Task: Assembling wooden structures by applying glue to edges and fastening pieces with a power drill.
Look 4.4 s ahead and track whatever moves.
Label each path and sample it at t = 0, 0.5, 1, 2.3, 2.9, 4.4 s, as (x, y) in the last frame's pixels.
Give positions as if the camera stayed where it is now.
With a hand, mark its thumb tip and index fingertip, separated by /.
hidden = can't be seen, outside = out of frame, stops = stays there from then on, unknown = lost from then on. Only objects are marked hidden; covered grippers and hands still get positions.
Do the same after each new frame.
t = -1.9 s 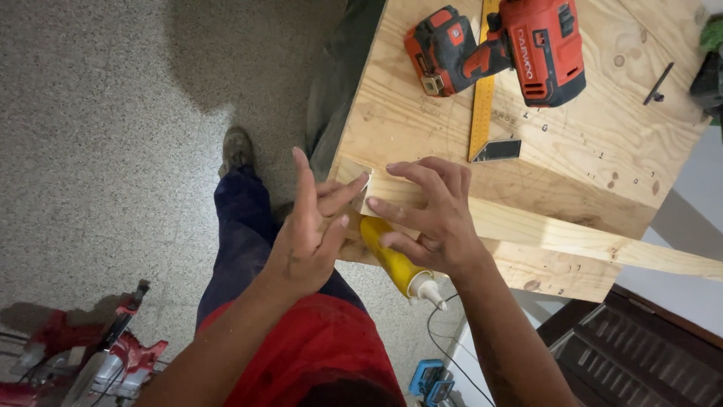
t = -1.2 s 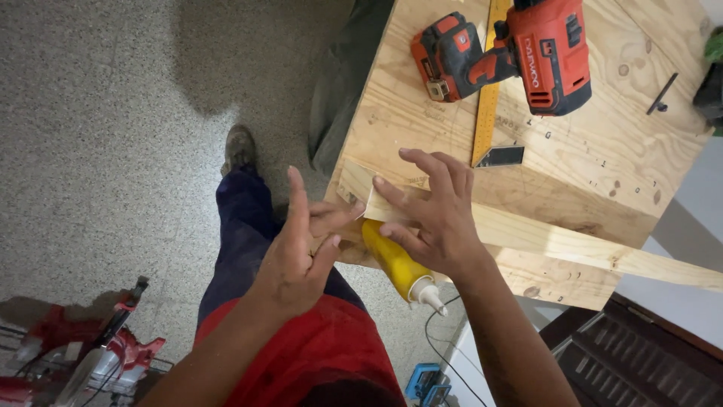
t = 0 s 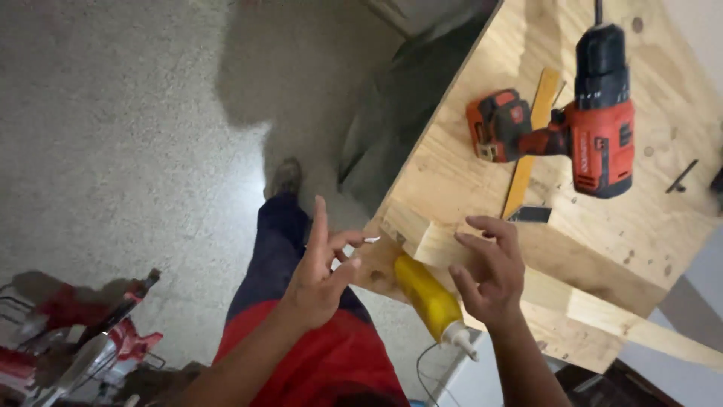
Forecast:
left hand: (355, 259)/(313, 198) (374, 250)/(343, 177) (423, 280)/(379, 205) (425, 306)/(379, 229) (445, 296)/(401, 209) (434, 228)/(416, 178)
right hand: (453, 268)/(457, 235) (489, 271)/(501, 244) (483, 276)/(511, 250) (483, 283)/(518, 253) (481, 282)/(517, 253) (475, 299)/(475, 269)

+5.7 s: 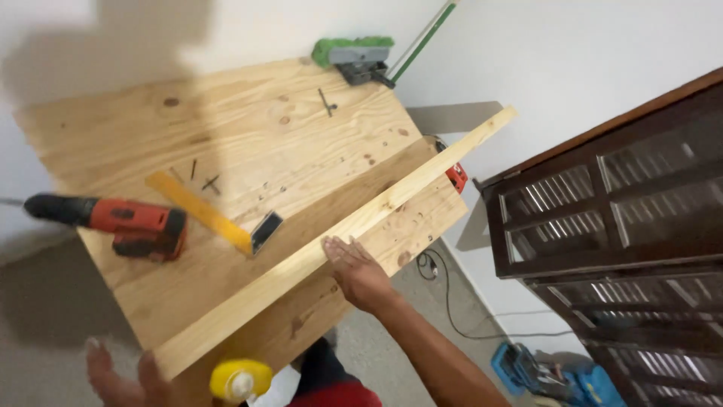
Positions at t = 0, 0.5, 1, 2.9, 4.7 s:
long pine wood strip: (356, 224) (356, 224) (356, 224) (396, 193) (362, 217)
right hand: (339, 269)/(326, 244) (450, 209)/(454, 191) (456, 205)/(458, 188) (519, 117)/(524, 119) (471, 152)/(472, 147)

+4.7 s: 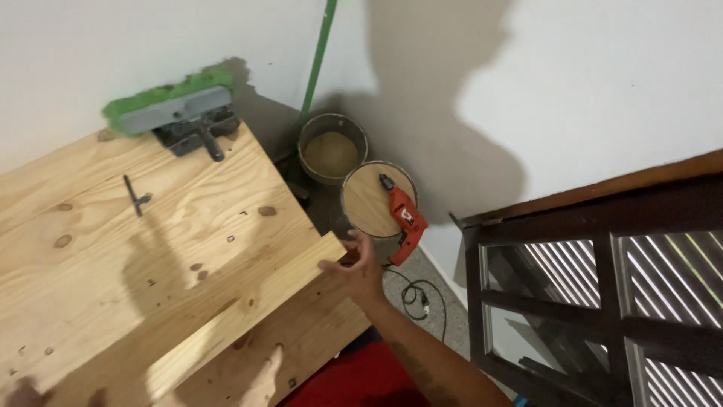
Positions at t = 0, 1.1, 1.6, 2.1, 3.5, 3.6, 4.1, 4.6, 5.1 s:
long pine wood strip: (220, 330) (258, 290) (257, 289) (266, 283) (278, 274) (275, 277) (271, 276) (254, 281) (238, 293)
right hand: (321, 266)/(352, 236) (322, 258)/(333, 233) (324, 259)/(334, 230) (326, 259)/(335, 231) (336, 249)/(336, 227) (330, 250)/(335, 227) (329, 251)/(334, 226) (325, 257)/(332, 229) (326, 261)/(330, 231)

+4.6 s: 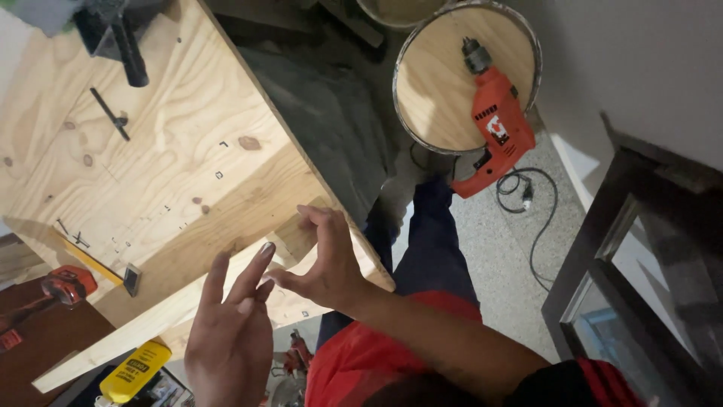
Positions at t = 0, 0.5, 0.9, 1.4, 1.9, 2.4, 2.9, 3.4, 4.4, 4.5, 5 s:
long pine wood strip: (156, 319) (124, 348) (89, 377) (140, 346) (165, 327) (158, 336) (152, 324) stops
left hand: (244, 303)/(232, 252) (257, 320)/(214, 260) (248, 339)/(213, 273) (297, 308)/(226, 282) (304, 302)/(285, 257) (329, 320)/(334, 272) (241, 248)/(211, 225) (246, 251)/(223, 226) stops
right hand: (268, 273)/(300, 210) (267, 282)/(292, 219) (290, 293)/(288, 260) (278, 282)/(278, 219) (287, 263)/(296, 194) (289, 268)/(303, 196) (290, 264)/(281, 236) (298, 261)/(287, 253) (289, 287)/(282, 251) (292, 285)/(283, 249) (286, 286)/(279, 241)

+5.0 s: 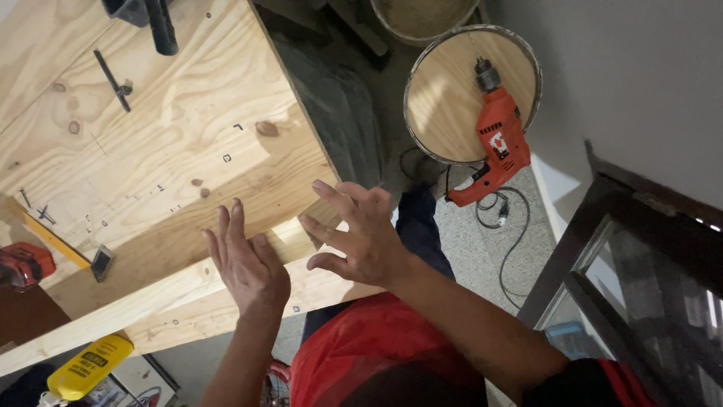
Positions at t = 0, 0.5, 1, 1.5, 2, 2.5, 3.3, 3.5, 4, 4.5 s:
long pine wood strip: (147, 301) (146, 308) (129, 324) (50, 382) (68, 380) (151, 322) (164, 316) (163, 318) (152, 315) (142, 319)
left hand: (258, 236)/(240, 207) (262, 235)/(241, 209) (260, 236)/(235, 210) (149, 311)/(180, 260) (276, 318)/(195, 301) (309, 271)/(269, 246) (309, 264)/(292, 233) (315, 265)/(305, 229) (294, 279)/(263, 234) (300, 275)/(264, 236)
right hand: (304, 269)/(299, 224) (300, 268)/(300, 207) (316, 261)/(324, 199) (326, 258)/(325, 208) (295, 292)/(305, 232) (305, 265)/(316, 186) (326, 266)/(323, 182) (323, 261)/(323, 182) (318, 256)/(310, 213) (314, 262)/(303, 222)

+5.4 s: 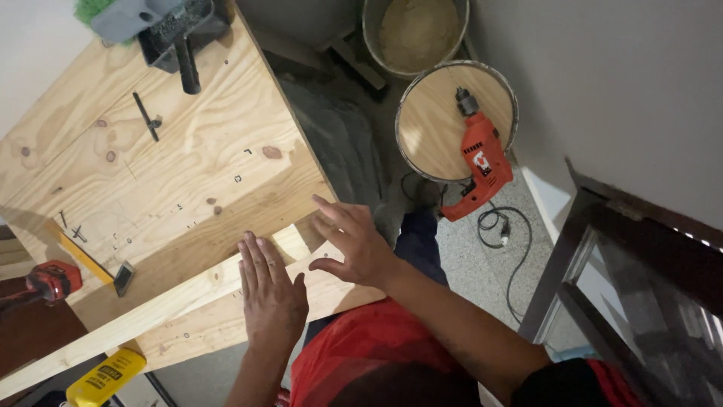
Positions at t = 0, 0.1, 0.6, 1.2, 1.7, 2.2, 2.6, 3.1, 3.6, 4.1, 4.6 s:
long pine wood strip: (152, 312) (152, 312) (163, 308) (164, 306) (164, 309) (157, 314) (160, 309) (166, 305) (176, 294) stops
left hand: (299, 276)/(262, 240) (303, 274)/(262, 238) (317, 269)/(289, 220) (322, 282)/(303, 241) (274, 241)/(238, 214) (264, 228)/(249, 206) (266, 226)/(252, 204) (267, 224)/(263, 204) (254, 233)/(223, 213) (44, 323)/(12, 326) (120, 362)/(113, 383)
right hand: (306, 270)/(309, 222) (306, 268)/(306, 214) (313, 250)/(306, 213) (315, 250)/(308, 214) (313, 251)/(307, 213) (298, 280)/(292, 223) (324, 287)/(326, 249) (320, 280)/(321, 249) (309, 261)/(297, 244) (383, 218)/(383, 222) (213, 357)/(200, 336)

